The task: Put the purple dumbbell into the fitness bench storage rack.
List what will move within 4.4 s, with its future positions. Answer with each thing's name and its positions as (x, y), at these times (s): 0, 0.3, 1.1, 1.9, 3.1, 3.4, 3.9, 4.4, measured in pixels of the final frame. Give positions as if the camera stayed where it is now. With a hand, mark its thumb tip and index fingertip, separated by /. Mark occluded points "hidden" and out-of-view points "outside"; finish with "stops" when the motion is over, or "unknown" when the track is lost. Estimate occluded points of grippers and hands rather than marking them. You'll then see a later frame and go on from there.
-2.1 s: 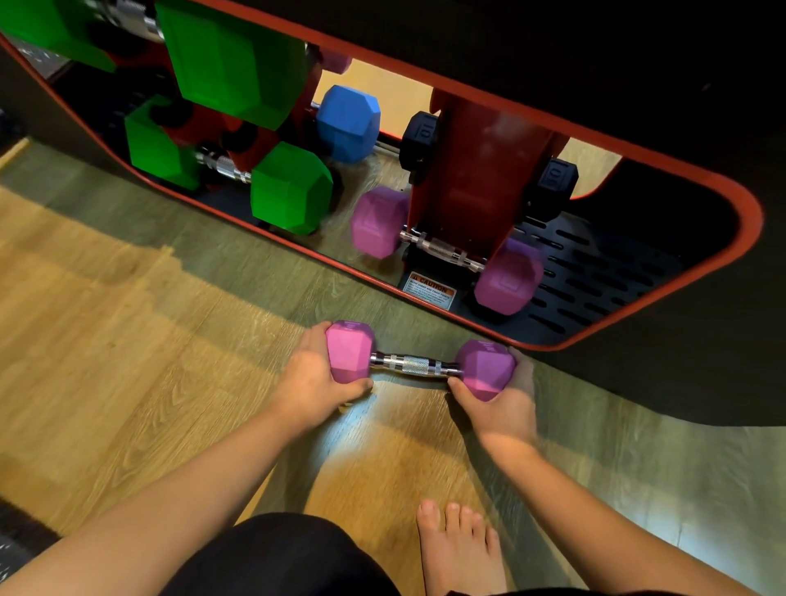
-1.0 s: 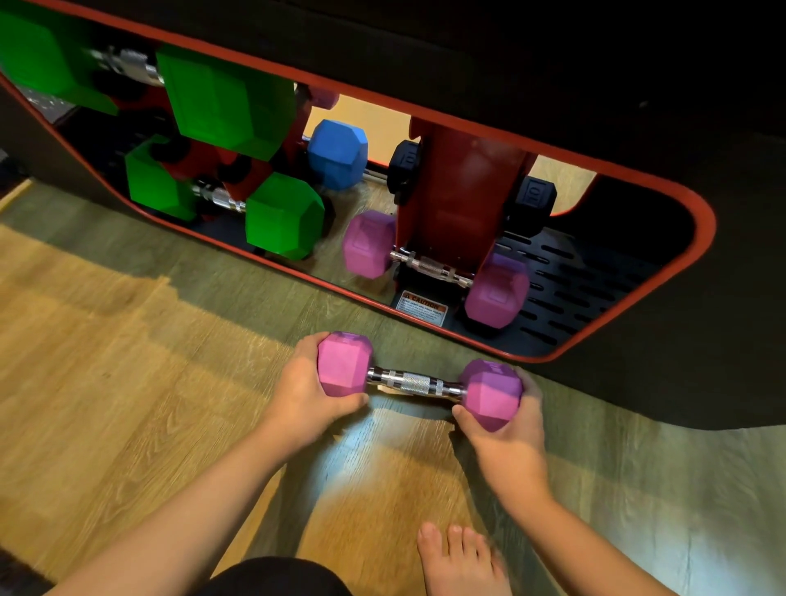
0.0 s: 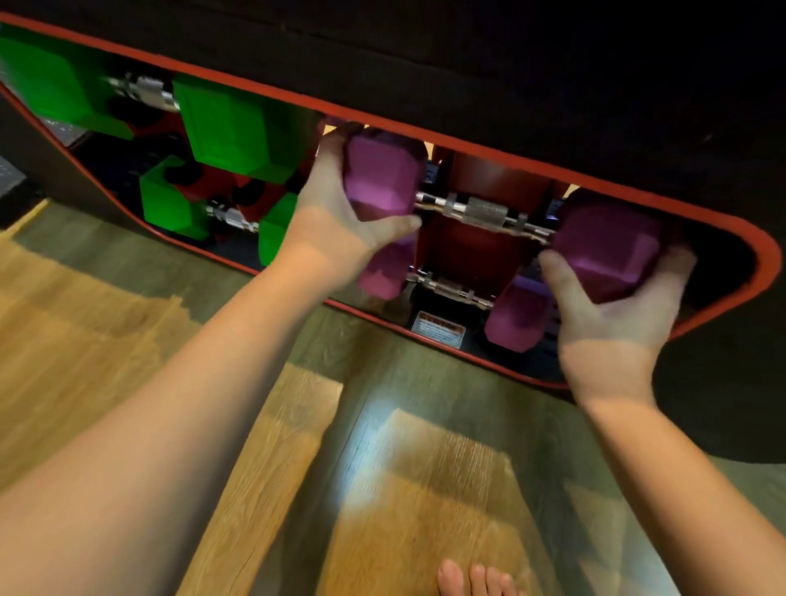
large purple dumbbell: (486, 215) (492, 211) (485, 208) (495, 231) stops
small purple dumbbell: (451, 290) (451, 290) (451, 290) (452, 289) (452, 288) (452, 288) (454, 273) hidden
left hand: (416, 220)/(362, 147) (455, 227)/(396, 132) (439, 226)/(381, 134) (427, 305)/(370, 231) (423, 294)/(371, 237) (423, 292)/(376, 233) (394, 322)/(356, 308) unknown
right hand: (553, 247)/(646, 220) (514, 264)/(630, 229) (515, 261)/(622, 227) (466, 331)/(527, 287) (487, 320)/(531, 284) (488, 323)/(538, 288) (485, 385)/(524, 366) unknown

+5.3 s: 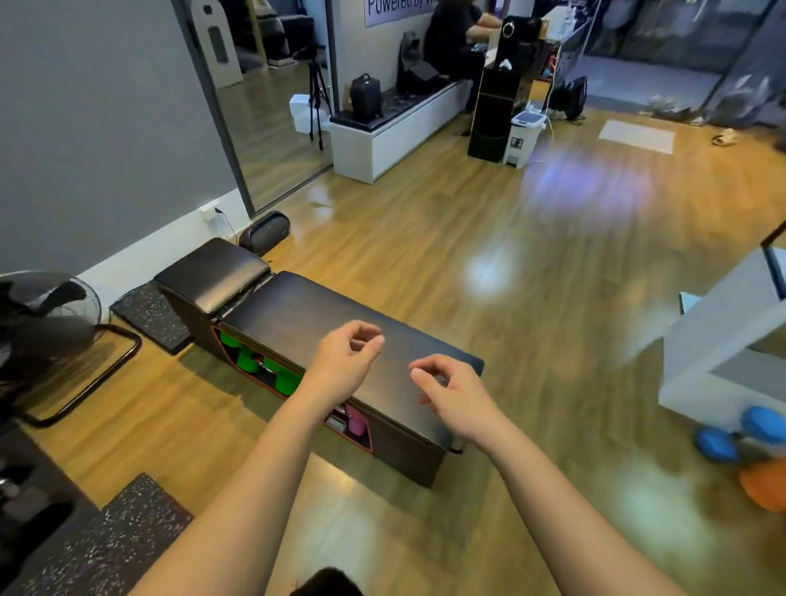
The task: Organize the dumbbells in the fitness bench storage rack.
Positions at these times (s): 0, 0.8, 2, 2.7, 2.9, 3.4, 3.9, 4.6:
left hand: (383, 335)/(383, 333) (509, 207)/(509, 207) (462, 176)/(459, 178) (377, 178)/(377, 179) (366, 172)/(366, 173) (362, 163)/(362, 162) (361, 172)/(362, 174) (354, 181)/(354, 183)
right hand: (414, 370)/(408, 371) (549, 217)/(535, 228) (496, 154)/(493, 161) (392, 150)/(392, 157) (376, 152)/(378, 158) (363, 158)/(368, 163) (355, 158)/(359, 162) (345, 171)/(350, 176)

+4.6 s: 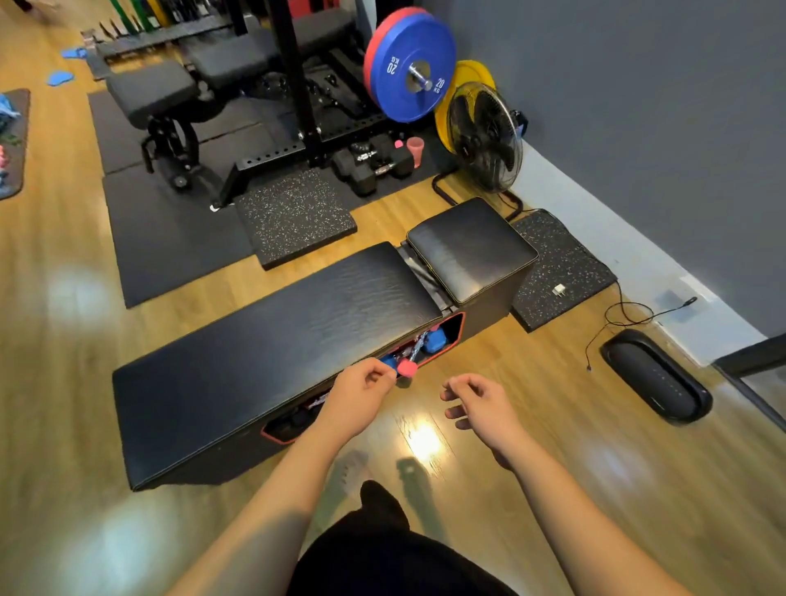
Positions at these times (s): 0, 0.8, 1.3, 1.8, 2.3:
left hand: (394, 375)/(398, 380) (406, 373)/(408, 377) (407, 374)/(399, 371) (418, 370)/(406, 367) (406, 357)/(395, 356)
right hand: (453, 382)/(444, 393) (426, 353)/(422, 358) (422, 366)/(424, 372) (409, 362)/(407, 360) (407, 356)/(406, 358)

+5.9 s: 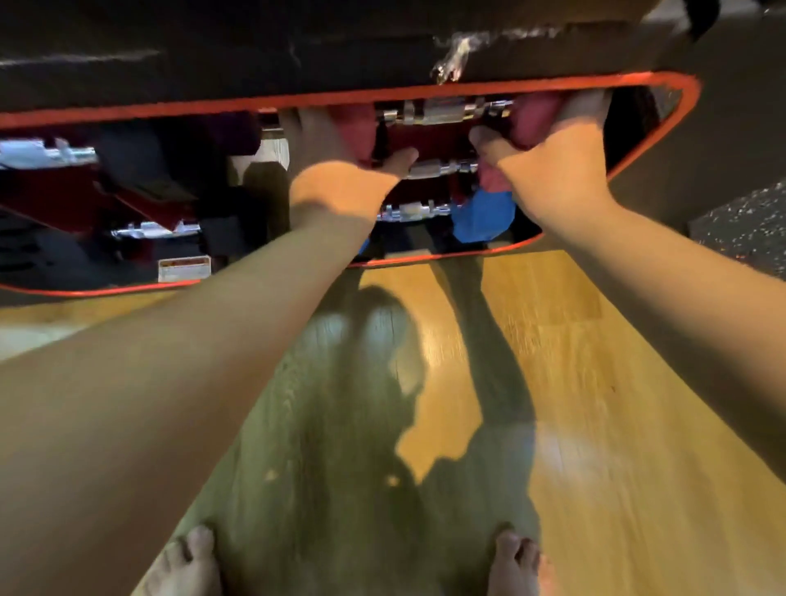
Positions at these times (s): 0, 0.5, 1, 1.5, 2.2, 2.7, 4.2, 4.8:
large black dumbbell: (25, 154) (25, 154) (25, 154) (25, 152) (60, 144) (54, 144) (84, 137) (84, 137)
left hand: (409, 142)/(355, 177) (408, 137)/(349, 188) (230, 195)/(228, 143) outside outside outside (204, 293)/(190, 270) (386, 225)/(324, 191)
right hand: (470, 124)/(507, 165) (481, 117)/(514, 168) (297, 172)/(352, 148) (79, 197)/(204, 157) (91, 172)/(175, 116) (79, 176)/(164, 109) (292, 250)/(310, 241) (446, 223)/(505, 196)

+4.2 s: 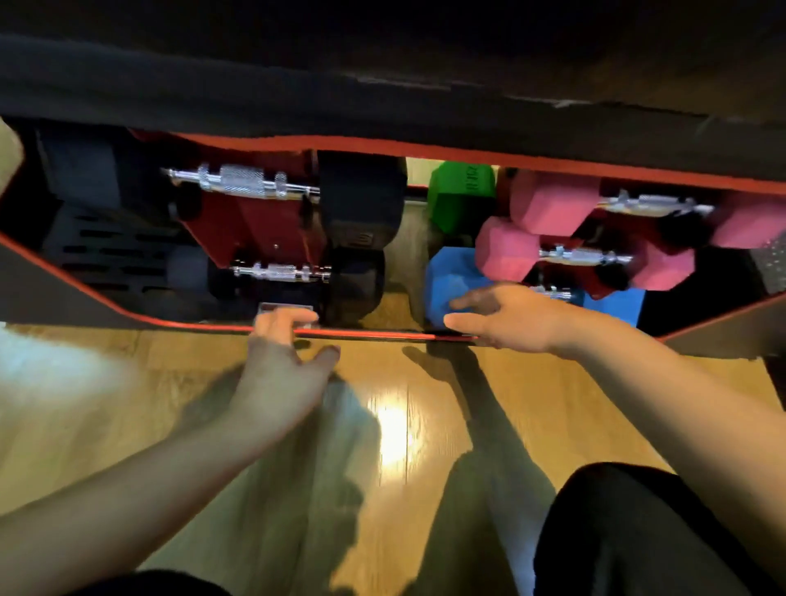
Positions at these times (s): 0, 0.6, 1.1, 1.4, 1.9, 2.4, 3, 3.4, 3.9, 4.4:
small pink dumbbell: (585, 257) (585, 257) (585, 257) (593, 258) (610, 261) (638, 267) (638, 267) hidden hidden hidden
large pink dumbbell: (656, 205) (656, 205) (656, 205) (656, 205) (656, 205) (624, 200) (654, 242) (654, 242) (654, 242) hidden
blue dumbbell: (543, 295) (543, 295) (546, 296) (583, 305) (583, 305) (583, 305) (583, 305) (583, 305) hidden hidden
left hand: (334, 350)/(323, 323) (510, 307)/(453, 265) (551, 310)/(452, 283) (572, 284)/(496, 298) (580, 277)/(535, 273) (626, 211)/(536, 229) unknown
right hand: (443, 318)/(447, 312) (570, 315)/(627, 298) (572, 320)/(618, 313) (619, 272)/(662, 289) (642, 255)/(724, 243) (682, 221)/(682, 273) outside unknown

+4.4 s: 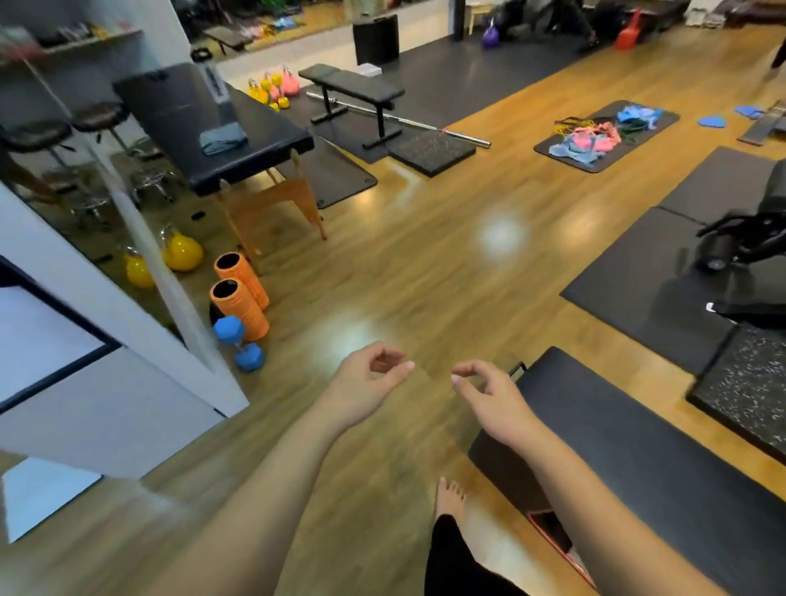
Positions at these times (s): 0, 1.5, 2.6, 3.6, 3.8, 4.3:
left hand: (412, 368)/(406, 362) (469, 154)/(471, 156) (708, 142)/(714, 141) outside outside outside
right hand: (452, 374)/(449, 371) (485, 175)/(483, 178) (697, 176)/(691, 177) outside outside outside

